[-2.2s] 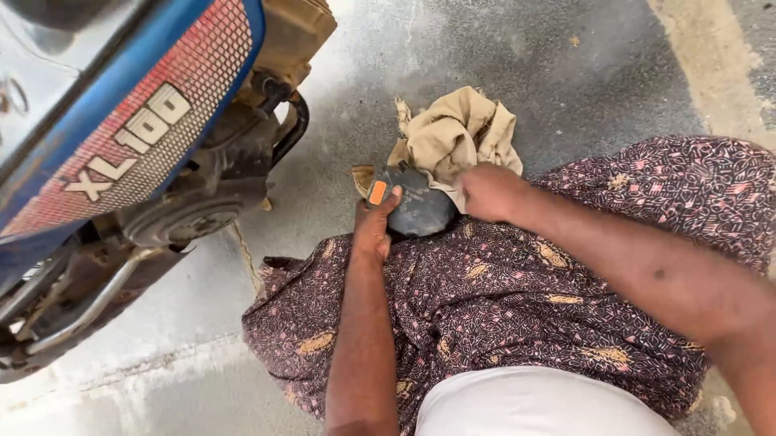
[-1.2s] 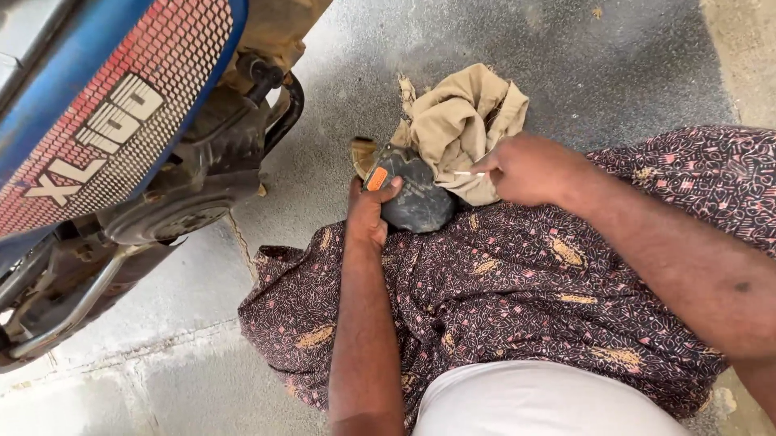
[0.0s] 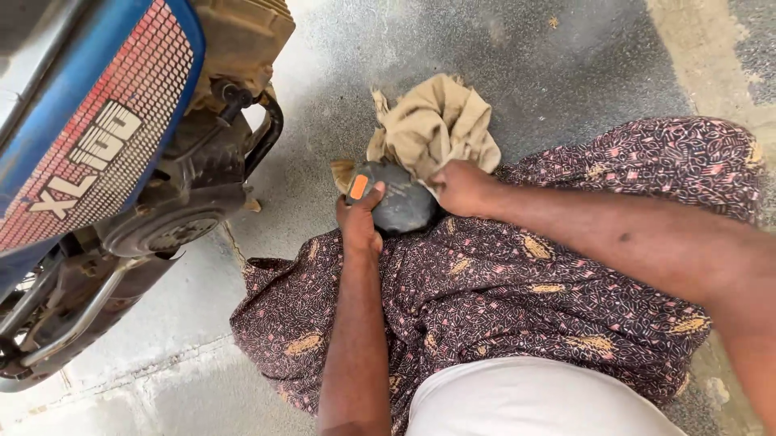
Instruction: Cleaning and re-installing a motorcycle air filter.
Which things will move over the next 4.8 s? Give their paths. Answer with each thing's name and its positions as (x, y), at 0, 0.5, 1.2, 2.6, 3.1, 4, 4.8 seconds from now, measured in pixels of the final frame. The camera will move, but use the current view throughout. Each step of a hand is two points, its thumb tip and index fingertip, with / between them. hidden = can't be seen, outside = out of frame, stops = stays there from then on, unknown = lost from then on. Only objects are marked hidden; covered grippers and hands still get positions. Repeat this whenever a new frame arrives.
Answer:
beige rag: (436, 127) (431, 118) (435, 122) (447, 133) (448, 133) (457, 136) (455, 116)
green-handled screwdriver: (436, 185) (451, 135) (440, 161) hidden hidden (514, 185) hidden
left hand: (386, 188)/(361, 181) (378, 202)/(353, 178) (375, 201)/(350, 183) (372, 194)/(358, 184) (373, 191)/(363, 177) (365, 193)/(357, 182) (357, 193)/(349, 186)
right hand: (447, 195)/(431, 189) (437, 143)/(450, 148) (449, 170)/(452, 164) (462, 192)/(446, 190) (473, 203)/(467, 202) (475, 209)/(478, 207) (466, 191)/(446, 184)

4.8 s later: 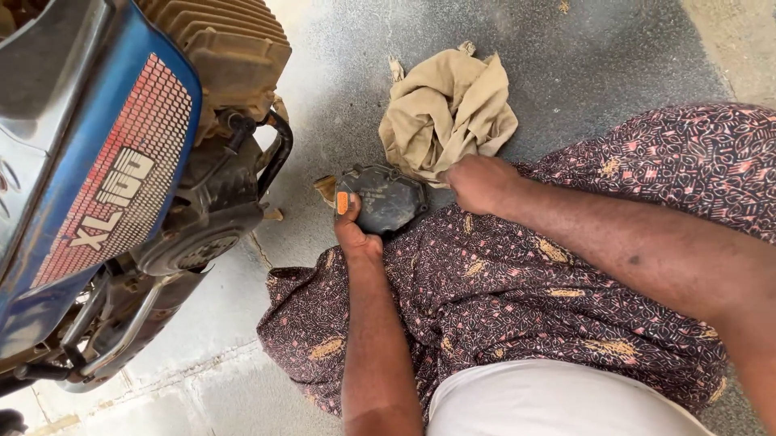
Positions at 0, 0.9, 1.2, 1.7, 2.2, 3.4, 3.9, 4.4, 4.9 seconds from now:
black air filter housing with orange element: (382, 199) (372, 197) (377, 189) (373, 180) (373, 176) (379, 182) stops
beige rag: (447, 113) (441, 90) (447, 99) (447, 104) stops
green-handled screwdriver: hidden (448, 156) (429, 158) (423, 169) (501, 165) (488, 171) (490, 173) stops
left hand: (356, 194)/(349, 187) (349, 192)/(335, 184) (353, 182)/(330, 188) (389, 186)/(323, 186) (413, 205)/(343, 163) (406, 228)/(371, 150) (412, 213)/(357, 158) stops
right hand: (462, 189)/(442, 182) (432, 167)/(429, 159) (427, 170)/(435, 166) (426, 185)/(428, 188) (456, 177)/(445, 177) (457, 184)/(425, 179) (454, 181)/(426, 174) (458, 183)/(428, 176) (459, 187)/(430, 178)

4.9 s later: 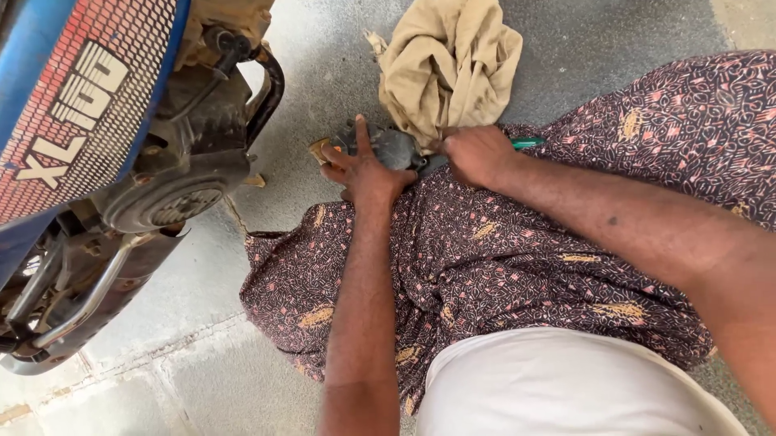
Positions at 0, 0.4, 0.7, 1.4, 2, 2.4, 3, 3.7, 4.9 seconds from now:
beige rag: (449, 67) (450, 62) (448, 47) (455, 34) (452, 63) (448, 64) (444, 57) (414, 79) (430, 68)
green-handled screwdriver: (500, 145) (517, 134) (508, 118) (474, 126) (441, 133) (432, 129) (429, 137) (436, 152) (435, 114)
left hand: (416, 182)/(358, 122) (418, 181)/(357, 122) (424, 178)/(357, 123) (424, 187)/(363, 122) (420, 182)/(362, 122) (422, 179)/(361, 120) (401, 186)/(337, 140) (392, 187)/(339, 132) (391, 158)/(370, 156)
right hand: (463, 159)/(432, 149) (463, 164)/(449, 147) (456, 127)/(456, 114) (451, 131)/(444, 122) (433, 148)/(433, 150) (416, 144)/(418, 148) (421, 150)/(422, 140) (432, 166)/(421, 160) (429, 133)/(423, 116)

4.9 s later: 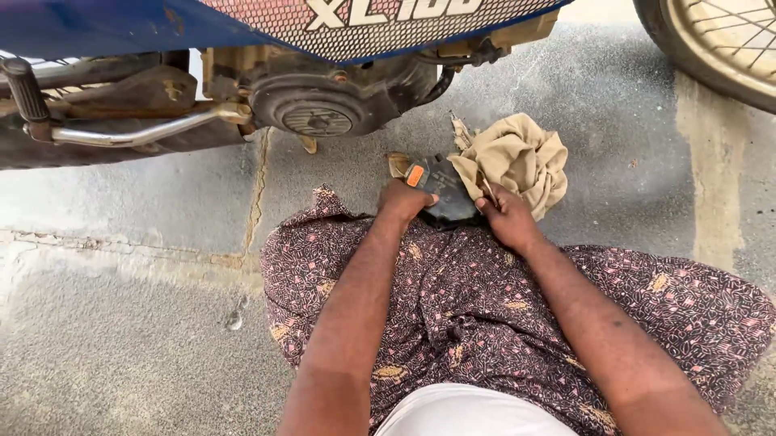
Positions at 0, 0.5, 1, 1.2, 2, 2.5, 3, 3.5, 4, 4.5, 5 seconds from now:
black air filter housing with orange element: (439, 190) (447, 189) (458, 184) (465, 188) (490, 186) (503, 203) (516, 211) (516, 213) (521, 205) (509, 184) (504, 198)
beige rag: (512, 162) (517, 161) (529, 158) (536, 159) (551, 147) (543, 147) (554, 150) (549, 157) (559, 158) (568, 158) (554, 169)
green-handled screwdriver: (491, 194) (504, 193) hidden hidden hidden (590, 229) (576, 233) (596, 248) (584, 247) (573, 245) (563, 243)
left hand: (434, 200)/(409, 189) (441, 190)/(420, 171) (463, 194)/(445, 166) (477, 201)/(463, 174) (490, 210)/(476, 150) (501, 227)/(503, 158) (509, 238)/(521, 172) (515, 238)/(523, 172) (519, 235)/(509, 156) (506, 216)/(486, 152) (492, 228)/(493, 176)
right hand: (479, 202)/(478, 189) (486, 199)/(487, 194) (480, 191)/(482, 183) (490, 179)/(489, 169) (518, 170)/(522, 161) (530, 203)/(530, 188) (539, 220)/(538, 209) (536, 215)/(542, 203) (557, 212)/(556, 202) (562, 200)/(564, 189) (527, 226)/(515, 200)

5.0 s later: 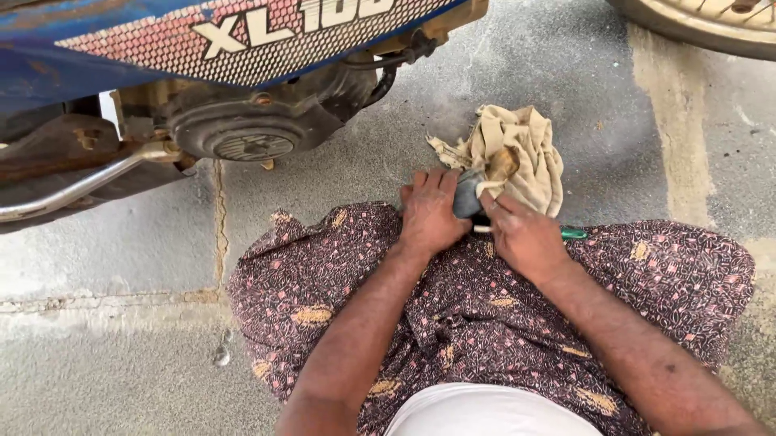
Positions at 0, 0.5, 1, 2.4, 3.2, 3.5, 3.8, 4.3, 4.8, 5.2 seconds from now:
black air filter housing with orange element: (470, 193) (469, 190) (464, 195) (457, 183) (446, 215) (447, 191) (502, 202) (606, 287) (668, 265) (644, 148)
beige rag: (515, 157) (521, 159) (525, 159) (516, 161) (494, 177) (501, 159) (488, 135) stops
green-handled screwdriver: (533, 231) (542, 237) (537, 235) hidden hidden (533, 184) (585, 236) hidden hidden hidden
left hand: (463, 224)/(455, 171) (462, 223)/(455, 168) (459, 223)/(454, 169) (447, 186)/(422, 154) (442, 216)/(415, 188) (438, 200)/(417, 180) (483, 237)/(455, 193) (581, 360)/(534, 257) (605, 298)/(582, 256) (572, 224)/(543, 92)
right hand: (496, 219)/(481, 194) (507, 226)/(486, 193) (504, 222)/(482, 190) (513, 183)/(519, 172) (510, 195)/(515, 173) (517, 194)/(516, 186) (524, 253)/(515, 203) (675, 356)/(640, 248) outside/(658, 178) (673, 173)/(656, 59)

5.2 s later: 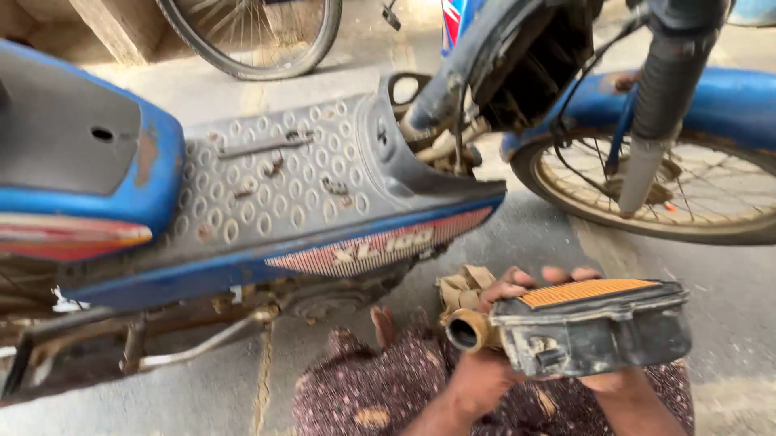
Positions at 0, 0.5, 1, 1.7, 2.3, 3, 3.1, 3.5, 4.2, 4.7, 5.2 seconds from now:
black air filter housing with orange element: (587, 327) (610, 198) (600, 182) (573, 126) (569, 127) (571, 122) (573, 122) (582, 123) (595, 125) (612, 134) (573, 115)
left hand: (558, 379)/(520, 292) (467, 258)/(447, 240) (421, 114)/(419, 92) (421, 58)/(418, 53) (419, 59)/(416, 56) (422, 56)/(421, 53) (423, 56)/(422, 53) (420, 56)/(422, 52) (413, 54)/(416, 51) stops
right hand: (607, 344)/(578, 272) (602, 236)/(634, 173) (632, 175)/(628, 146) (610, 138)/(592, 95) (598, 147)/(584, 93) (622, 147)/(606, 73) (626, 147)/(605, 77) (640, 132)/(617, 69) (629, 120)/(606, 93) (644, 63)/(614, 73) (646, 115)/(589, 70)

